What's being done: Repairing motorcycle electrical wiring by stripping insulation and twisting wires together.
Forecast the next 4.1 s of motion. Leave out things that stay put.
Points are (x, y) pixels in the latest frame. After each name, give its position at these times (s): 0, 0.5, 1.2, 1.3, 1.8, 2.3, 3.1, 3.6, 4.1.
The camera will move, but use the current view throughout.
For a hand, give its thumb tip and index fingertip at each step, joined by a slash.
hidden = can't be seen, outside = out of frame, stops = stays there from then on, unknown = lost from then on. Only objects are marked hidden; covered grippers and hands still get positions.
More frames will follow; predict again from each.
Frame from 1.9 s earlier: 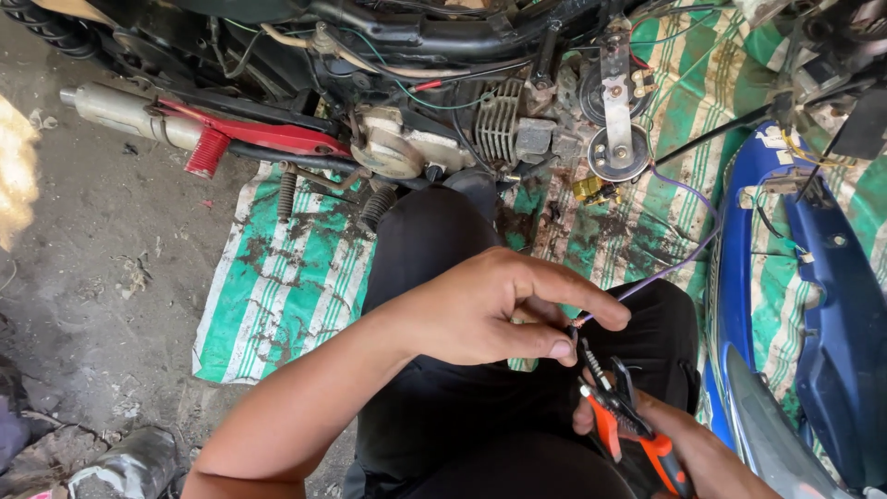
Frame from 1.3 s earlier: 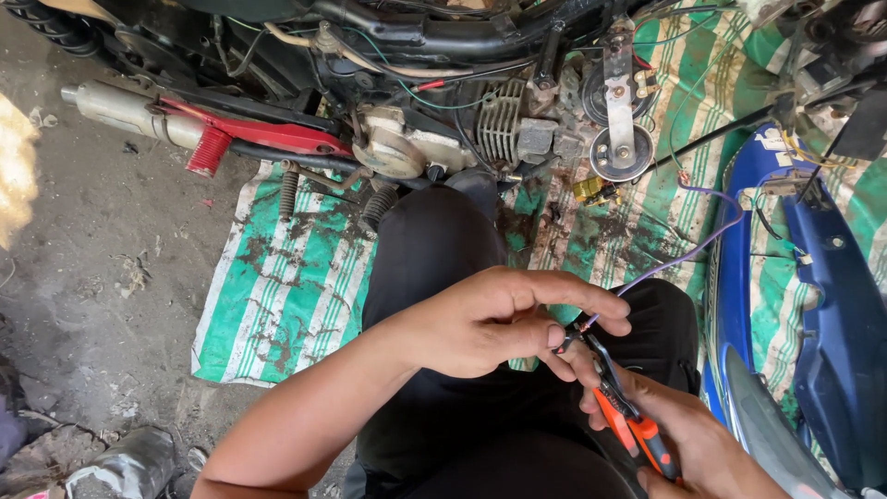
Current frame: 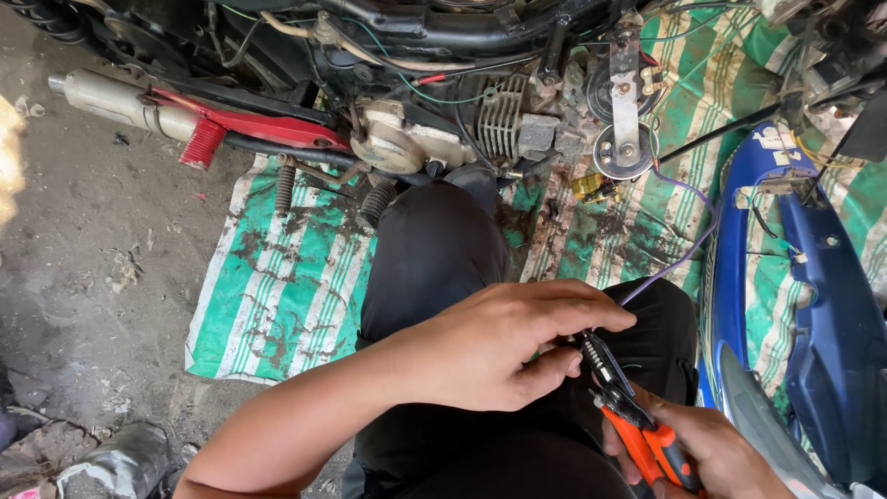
purple wire with black connector: (701, 241) (704, 242) (684, 238) (682, 237) (688, 244) (707, 252) (708, 257) (717, 254) (697, 248)
left hand: (558, 362)/(623, 321) (561, 366)/(622, 330) (562, 360)/(616, 319) (560, 359)/(613, 321) (562, 364)/(615, 330) (559, 372)/(621, 341) (555, 362)/(625, 344) (554, 355)/(624, 328) (550, 347)/(617, 322)
right hand: (653, 388)/(609, 434) (632, 449)/(599, 391) (628, 428)/(597, 385) (624, 439)/(599, 387) (654, 483)/(607, 392) (643, 390)/(605, 419) (647, 446)/(614, 396) (647, 433)/(609, 407) (673, 493)/(606, 396)

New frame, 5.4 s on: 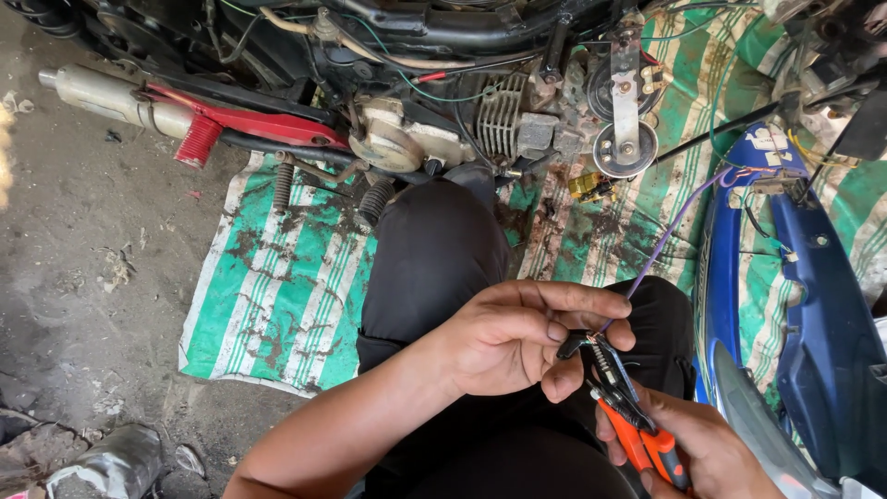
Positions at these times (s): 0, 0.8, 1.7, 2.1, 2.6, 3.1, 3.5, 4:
purple wire with black connector: (665, 237) (655, 241) (670, 248) (676, 244) (690, 247) (697, 250) (689, 246) (679, 243)
left hand: (552, 338)/(620, 311) (563, 353)/(622, 315) (570, 371)/(622, 324) (570, 373)/(623, 324) (572, 380)/(625, 334) (570, 380)/(623, 342) (565, 374)/(617, 337) (563, 364)/(620, 332)
right hand: (644, 379)/(610, 429) (642, 408)/(606, 394) (642, 427)/(612, 406) (642, 432)/(607, 398) (651, 394)/(615, 396) (643, 409)/(617, 401) (656, 477)/(612, 402) (659, 438)/(623, 425)

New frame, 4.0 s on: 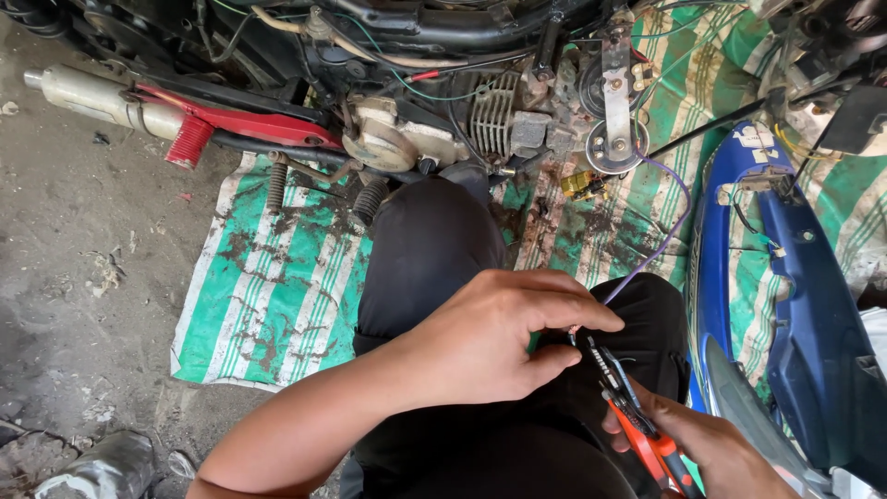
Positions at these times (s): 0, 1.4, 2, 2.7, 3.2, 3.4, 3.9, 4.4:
orange-handled wire stripper: (638, 420) (663, 365) (664, 348) (602, 455) (593, 465) (596, 472) (601, 475) (602, 476)
purple wire with black connector: (671, 236) (699, 259) (632, 244) (664, 270) (666, 275) (670, 286) (673, 297) (669, 298)
left hand: (558, 359)/(614, 325) (556, 349)/(555, 289) (554, 365)/(563, 328) (575, 373)/(578, 360) (557, 395)/(561, 371) (558, 402)/(566, 385) (573, 416)/(569, 407) (569, 411)/(554, 395)
right hand: (654, 432)/(618, 420) (640, 448)/(619, 298) (684, 425)/(611, 301) (610, 417)/(572, 394) (589, 469)/(556, 415) (601, 458)/(563, 422) (614, 460)/(563, 434) (620, 457)/(568, 437)

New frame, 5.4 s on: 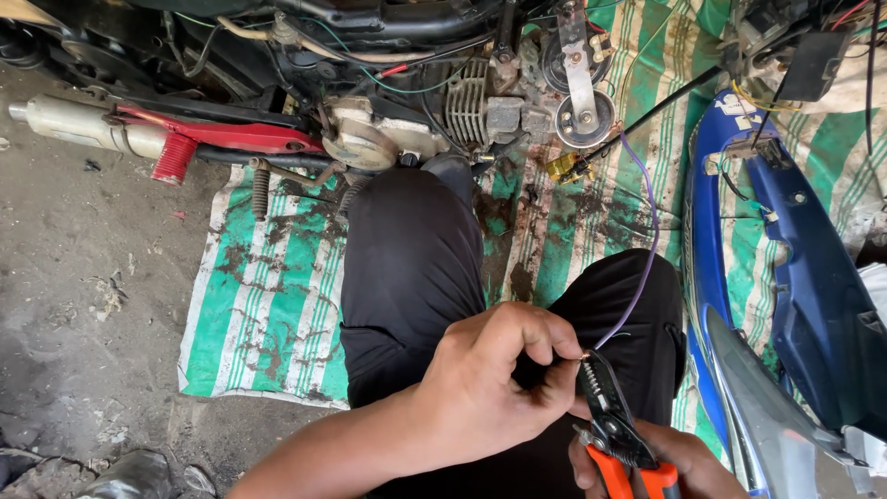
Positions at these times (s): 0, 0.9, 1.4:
right hand: (630, 414)/(568, 413) (625, 412)/(573, 389) (625, 415)/(583, 386)

